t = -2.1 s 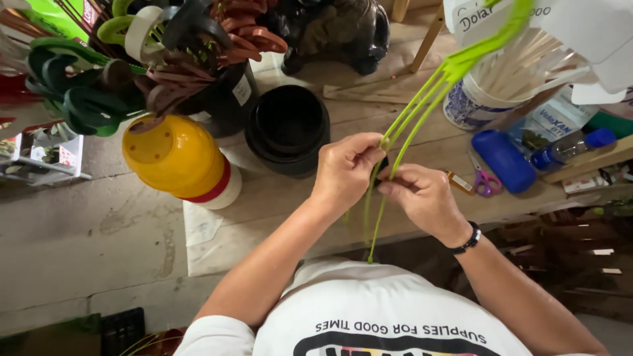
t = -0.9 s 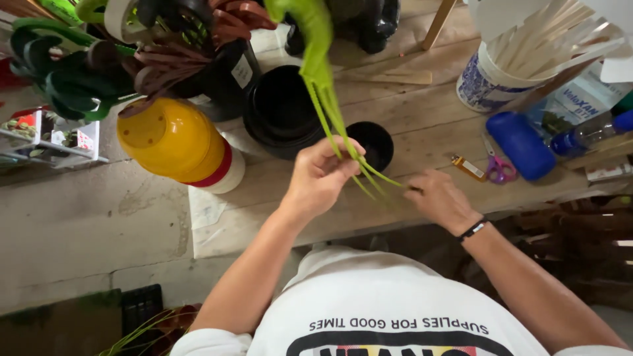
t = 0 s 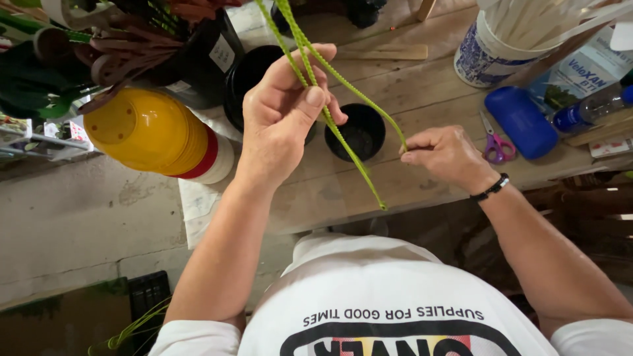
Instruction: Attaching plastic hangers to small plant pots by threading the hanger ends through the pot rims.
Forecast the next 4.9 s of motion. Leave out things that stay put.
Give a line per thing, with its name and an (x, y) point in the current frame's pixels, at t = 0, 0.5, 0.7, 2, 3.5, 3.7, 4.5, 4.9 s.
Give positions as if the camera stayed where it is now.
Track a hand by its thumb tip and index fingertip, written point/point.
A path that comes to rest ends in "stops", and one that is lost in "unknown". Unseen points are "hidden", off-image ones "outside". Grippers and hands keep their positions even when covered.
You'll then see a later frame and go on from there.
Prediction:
lime green plastic pot hanger: (302, 44) (306, 40) (310, 41) (333, 37) (239, 89) (283, 167) (389, 236) (390, 237)
left hand: (323, 89)/(329, 54) (315, 87)/(325, 51) (309, 86)/(323, 49) (319, 88)/(320, 38) (338, 112)/(338, 88) (346, 141)/(350, 128) (358, 162)/(361, 159) (354, 165)/(359, 164)
right hand: (404, 158)/(403, 157) (398, 156)/(399, 154) (392, 155)/(394, 150) (385, 153)/(398, 152) (388, 110)/(393, 113) (380, 103)/(384, 103) (375, 108)/(379, 105) (373, 112)/(381, 110)

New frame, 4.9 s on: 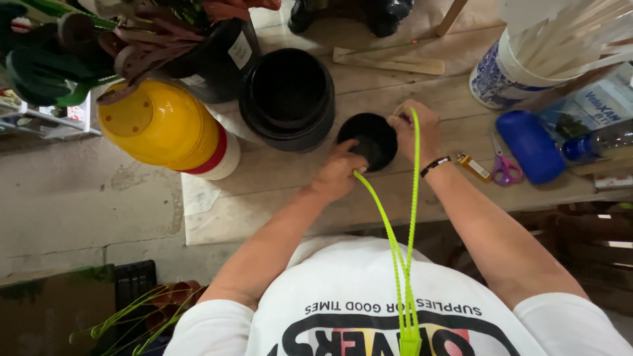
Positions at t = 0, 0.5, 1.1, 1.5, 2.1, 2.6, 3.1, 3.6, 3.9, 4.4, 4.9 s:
lime green plastic pot hanger: (395, 247) (406, 237) (419, 211) (519, 52) (391, 39) (439, 51) (463, 57) (432, 19) (368, 21) outside outside
small black plastic pot: (368, 141) (368, 141) (368, 141) (368, 141) (368, 141) (388, 153) (401, 162) (406, 165) stops
left hand: (364, 171)/(369, 171) (356, 172)/(365, 171) (363, 155)/(378, 151) (397, 135)/(410, 133) (397, 135)/(411, 126) (379, 140)/(380, 120) (378, 170)/(379, 154) (417, 170)/(416, 159) (411, 164)/(409, 161) (390, 169)/(391, 165) (380, 162)/(385, 163)
right hand: (389, 120)/(396, 119) (387, 120)/(394, 125) (423, 150)/(429, 148) (318, 243)/(301, 222) (378, 182)/(386, 167) (414, 166)/(421, 171) (420, 168)/(423, 170) (419, 174)/(419, 174) (422, 174)/(421, 172) (428, 173)/(434, 168) (429, 174)/(436, 170)

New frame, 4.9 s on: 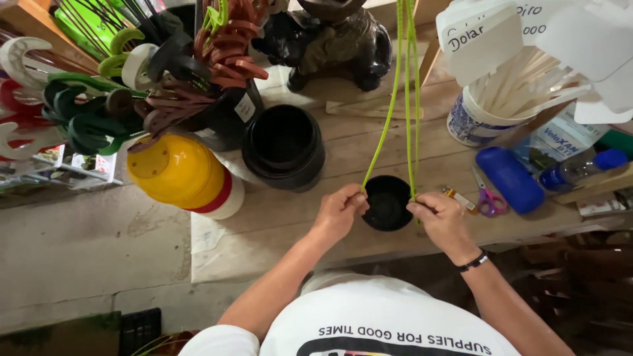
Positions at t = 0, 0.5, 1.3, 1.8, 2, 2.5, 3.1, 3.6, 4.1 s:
lime green plastic pot hanger: (408, 64) (422, 87) (394, 104) (404, 110) (446, 126) (438, 116) (470, 130) (464, 138) (467, 144)
small black plastic pot: (387, 203) (387, 203) (390, 200) (376, 205) (376, 211) (375, 196) stops
left hand: (363, 196)/(367, 197) (354, 200)/(359, 184) (367, 193)/(365, 189) (373, 191)/(368, 172) (375, 182)/(375, 180) (356, 178)/(357, 167) stops
right hand: (409, 205)/(414, 201) (415, 202)/(420, 197) (418, 196)/(421, 195) (398, 186)/(396, 181) (393, 188)/(393, 183) (417, 183)/(418, 180) (407, 180)/(411, 178) (402, 179)/(405, 175) (402, 178)/(405, 174)

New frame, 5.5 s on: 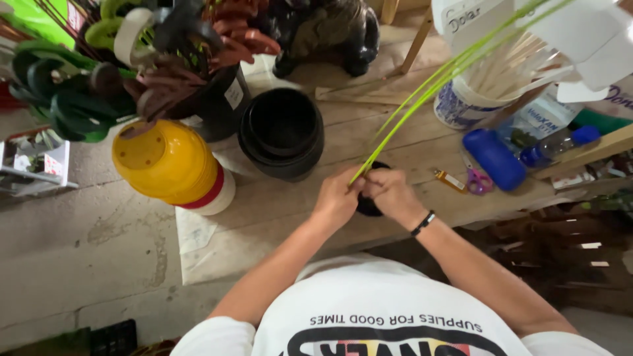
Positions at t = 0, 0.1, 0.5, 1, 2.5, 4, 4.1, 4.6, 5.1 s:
lime green plastic pot hanger: (450, 71) (431, 71) (449, 63) (444, 56) (446, 47) (409, 85) (404, 83) (386, 78) (391, 83)
small black plastic pot: (371, 193) (371, 193) (371, 193) (371, 193) (371, 193) (371, 193) (371, 193) (371, 193) (386, 196)
left hand: (361, 178)/(369, 173) (361, 180)/(368, 172) (350, 184)/(359, 180) (347, 188)/(355, 186) (337, 174)/(343, 176) (343, 178)/(349, 178) (345, 179)/(350, 178) (349, 194)/(353, 191) (363, 203)/(353, 189)
right hand: (366, 185)/(364, 193) (364, 187)/(364, 195) (380, 162)/(385, 139) (369, 140)/(369, 125) (415, 156)/(412, 154) (414, 185)/(412, 184) (413, 185)/(412, 186) (420, 172)/(417, 175) (420, 167)/(417, 173)

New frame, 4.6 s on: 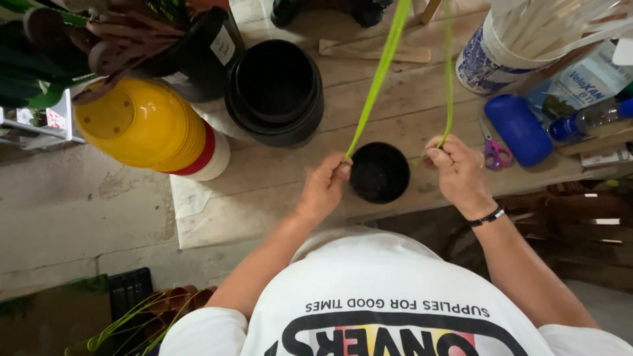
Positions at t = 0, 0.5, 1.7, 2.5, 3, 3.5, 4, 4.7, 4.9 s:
lime green plastic pot hanger: (398, 30) (403, 36) (416, 32) (432, 33) (436, 35) (459, 53) (431, 36) (429, 41) (434, 40)
left hand: (347, 168)/(351, 165) (362, 177)/(352, 162) (356, 156)/(356, 139) (355, 153)/(356, 140) stops
right hand: (429, 147)/(425, 150) (430, 141)/(425, 148) (417, 143)/(417, 150) (407, 158)/(412, 160) (412, 158)/(416, 159) (405, 163)/(401, 170) (416, 160)/(421, 158) (408, 157)/(411, 160) (406, 159)/(408, 164)

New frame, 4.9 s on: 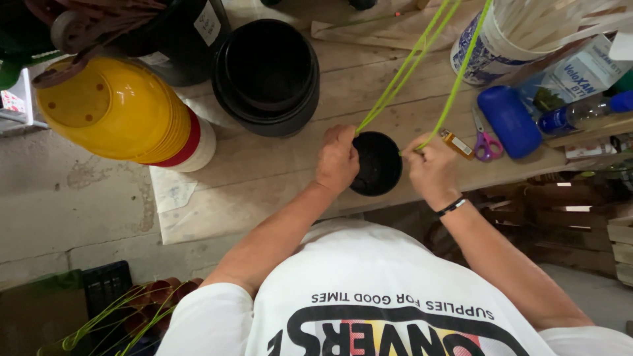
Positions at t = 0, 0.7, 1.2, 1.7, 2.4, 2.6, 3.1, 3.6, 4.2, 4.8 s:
lime green plastic pot hanger: (438, 25) (458, 34) (459, 33) (472, 27) (464, 27) (464, 26) (465, 25) (417, 11) (400, 11) (399, 12)
small black plastic pot: (375, 163) (376, 164) (374, 162) (379, 164) (379, 164) (380, 164) (381, 165) (375, 177) (347, 203) (346, 216)
left hand: (353, 147)/(355, 133) (352, 148)/(355, 138) (351, 146)/(355, 131) (357, 147)/(364, 135) (357, 150)/(362, 136) (357, 149)/(362, 136) (356, 149)/(363, 136) (366, 150)/(363, 138) (350, 166)/(370, 151) (328, 186)/(372, 179)
right hand: (405, 150)/(407, 155) (401, 152)/(403, 156) (401, 153)/(404, 153) (406, 157)/(415, 154) (397, 167)/(402, 151) (398, 168)/(404, 151) (404, 155)/(410, 164) (402, 151)/(404, 154) (382, 176)/(389, 186) (454, 152)/(453, 153)

